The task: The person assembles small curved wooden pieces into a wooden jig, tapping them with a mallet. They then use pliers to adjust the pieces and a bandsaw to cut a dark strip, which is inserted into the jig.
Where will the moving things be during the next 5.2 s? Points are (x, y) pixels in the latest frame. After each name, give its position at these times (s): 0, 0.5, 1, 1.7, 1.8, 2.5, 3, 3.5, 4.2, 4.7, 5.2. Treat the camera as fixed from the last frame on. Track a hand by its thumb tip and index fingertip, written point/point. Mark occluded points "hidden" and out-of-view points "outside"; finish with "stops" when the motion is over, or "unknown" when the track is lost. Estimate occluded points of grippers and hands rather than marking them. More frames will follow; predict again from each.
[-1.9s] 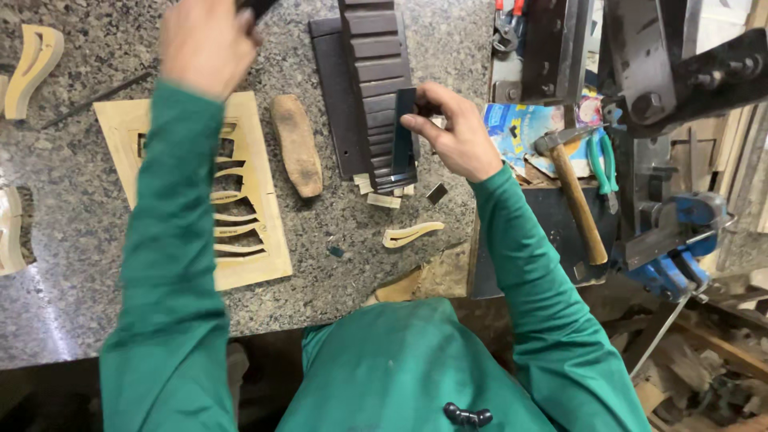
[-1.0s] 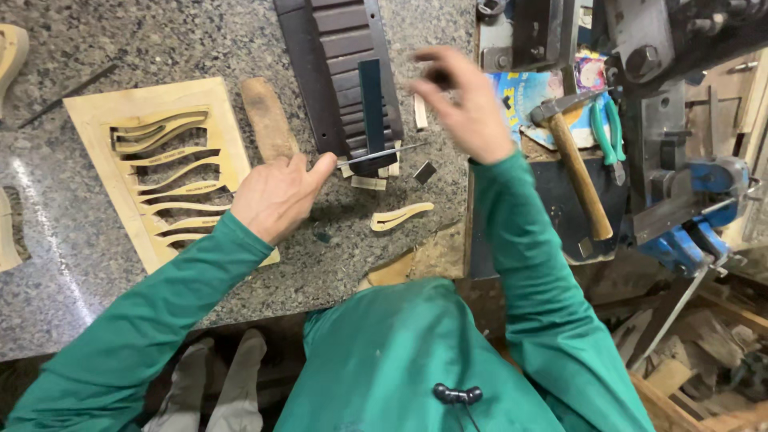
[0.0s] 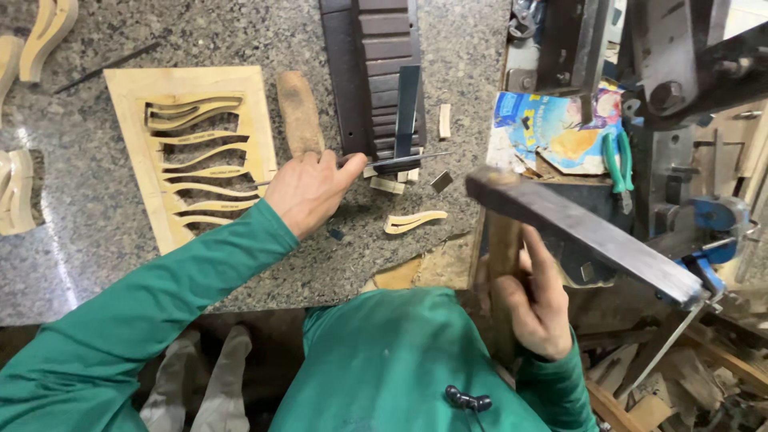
wooden-handled hammer: (506, 240) (487, 228) (498, 225) (502, 184) stops
short dark steel strip: (406, 114) (406, 114) (406, 114) (406, 114) (406, 114) (491, 252) (578, 315) (737, 395) (753, 404) (757, 395) (650, 332)
flat steel bar: (398, 160) (398, 163) (400, 162) outside outside (299, 77) stops
small curved wooden piece: (525, 242) (525, 242) (525, 242) (525, 242) (525, 242) (530, 260) (532, 270) (573, 335) (570, 330) (565, 321) (525, 243)
left hand: (333, 175)/(349, 161) (335, 177)/(351, 163) (333, 178)/(346, 162) outside outside (444, 235)/(446, 214) (488, 289)/(494, 267) (580, 341)/(580, 316) (591, 343)/(588, 319) (590, 337)/(585, 317) (551, 292)/(542, 280)
right hand: (492, 282)/(522, 223) (461, 264)/(491, 220) (491, 248)/(514, 199) (459, 183)/(462, 155) (412, 169)/(408, 143) (494, 247)/(493, 242) (539, 284)/(543, 264) (598, 364)/(602, 347) (617, 371)/(621, 356) (615, 364)/(634, 352) (560, 277)/(572, 264)

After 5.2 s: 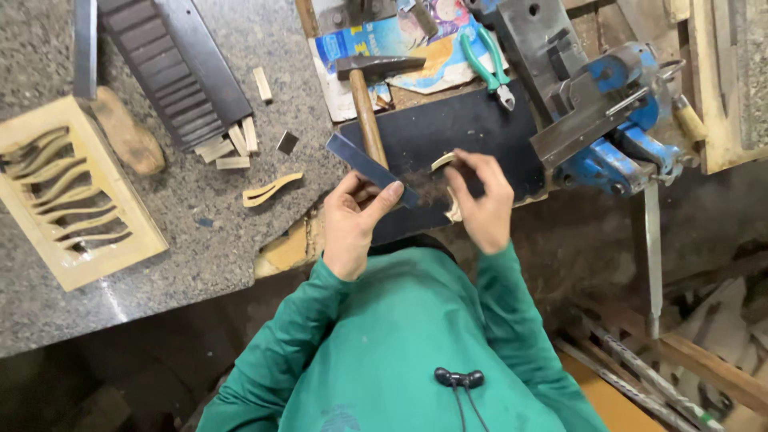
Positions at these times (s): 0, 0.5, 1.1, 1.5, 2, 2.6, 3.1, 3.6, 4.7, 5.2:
short dark steel strip: (370, 168) (438, 211) (526, 60) (572, 26) (570, 19) (560, 26) (549, 22) (549, 20) outside (516, 2)
small curved wooden piece: (444, 161) (421, 147) stops
long steel lever of the blue bender: (652, 258) (652, 258) (631, 232) (628, 262) (609, 261) (610, 267) (606, 259) (598, 255) (609, 253) (605, 247)
left hand: (397, 186)/(390, 179) (421, 225)/(427, 206) (518, 73)/(537, 47) (556, 42)/(578, 16) (547, 43)/(567, 23) (537, 43)/(557, 27) (525, 41)/(544, 24) (525, 42)/(536, 31) outside (511, 26)/outside
right hand: (449, 177)/(455, 157) (452, 203)/(452, 193) (620, 272)/(658, 265) (660, 315)/(677, 317) (631, 307)/(649, 312) (625, 305)/(642, 307) (620, 301)/(639, 300) (618, 305)/(635, 306) (621, 304)/(636, 306) (602, 291)/(618, 288)

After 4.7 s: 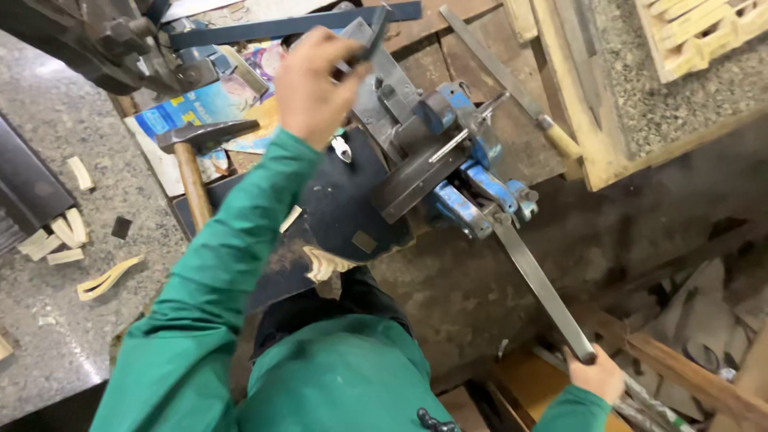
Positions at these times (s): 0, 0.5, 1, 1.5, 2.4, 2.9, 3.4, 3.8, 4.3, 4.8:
short dark steel strip: (370, 42) (295, 87) (374, 31) (350, 68) (277, 179) (265, 165) (352, 232) (413, 169) (426, 61) (424, 53)
long steel lever of the blue bender: (544, 290) (535, 286) (551, 290) (552, 291) (506, 278) (508, 271) (517, 319) (517, 319) (541, 285) (565, 318)
left hand: (367, 69)/(361, 54) (297, 110)/(291, 80) (386, 62)/(367, 55) (373, 67)/(364, 55) (278, 192)/(287, 159) (261, 186)/(268, 161) (314, 224)/(337, 223) (375, 226)/(374, 204) (383, 102)/(380, 92) (388, 82)/(381, 75)
right hand: (563, 348)/(581, 348) (538, 334)/(558, 329) (574, 348)/(594, 351) (586, 350)/(603, 349) (516, 281)/(531, 270) (531, 313)/(541, 308) (387, 255)/(372, 246) (393, 215)/(393, 207) (538, 319)/(566, 307) (613, 384)/(643, 381)

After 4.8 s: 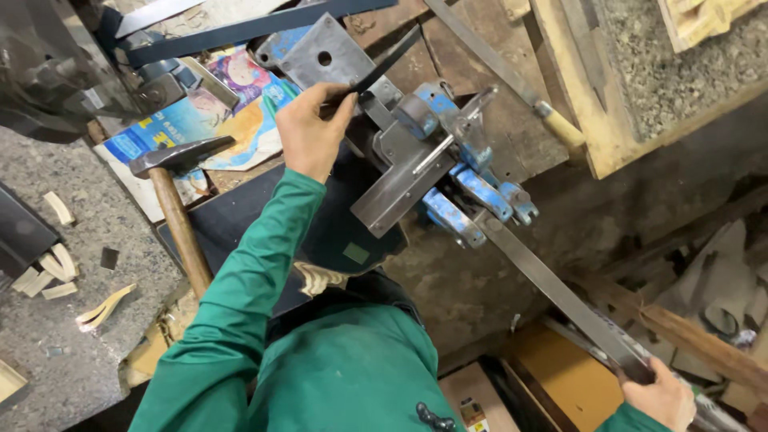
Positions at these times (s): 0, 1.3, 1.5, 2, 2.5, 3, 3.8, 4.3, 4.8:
long steel lever of the blue bender: (564, 300) (548, 278) (551, 277) (548, 276) (539, 271) (546, 273) (539, 268) stops
left hand: (353, 97)/(345, 90) (341, 51)/(344, 45) (405, 39)/(387, 25) (399, 27)/(408, 13) (392, 30)/(391, 24) (384, 37)/(381, 32) (375, 45)/(373, 40) stops
right hand: (614, 361)/(644, 357) (576, 323)/(598, 318) (575, 321)/(595, 315) (573, 322)/(595, 320) (569, 319)/(589, 312) (568, 319)/(595, 308) (568, 322)/(591, 312) (560, 317)/(582, 314) (559, 318)/(580, 311)

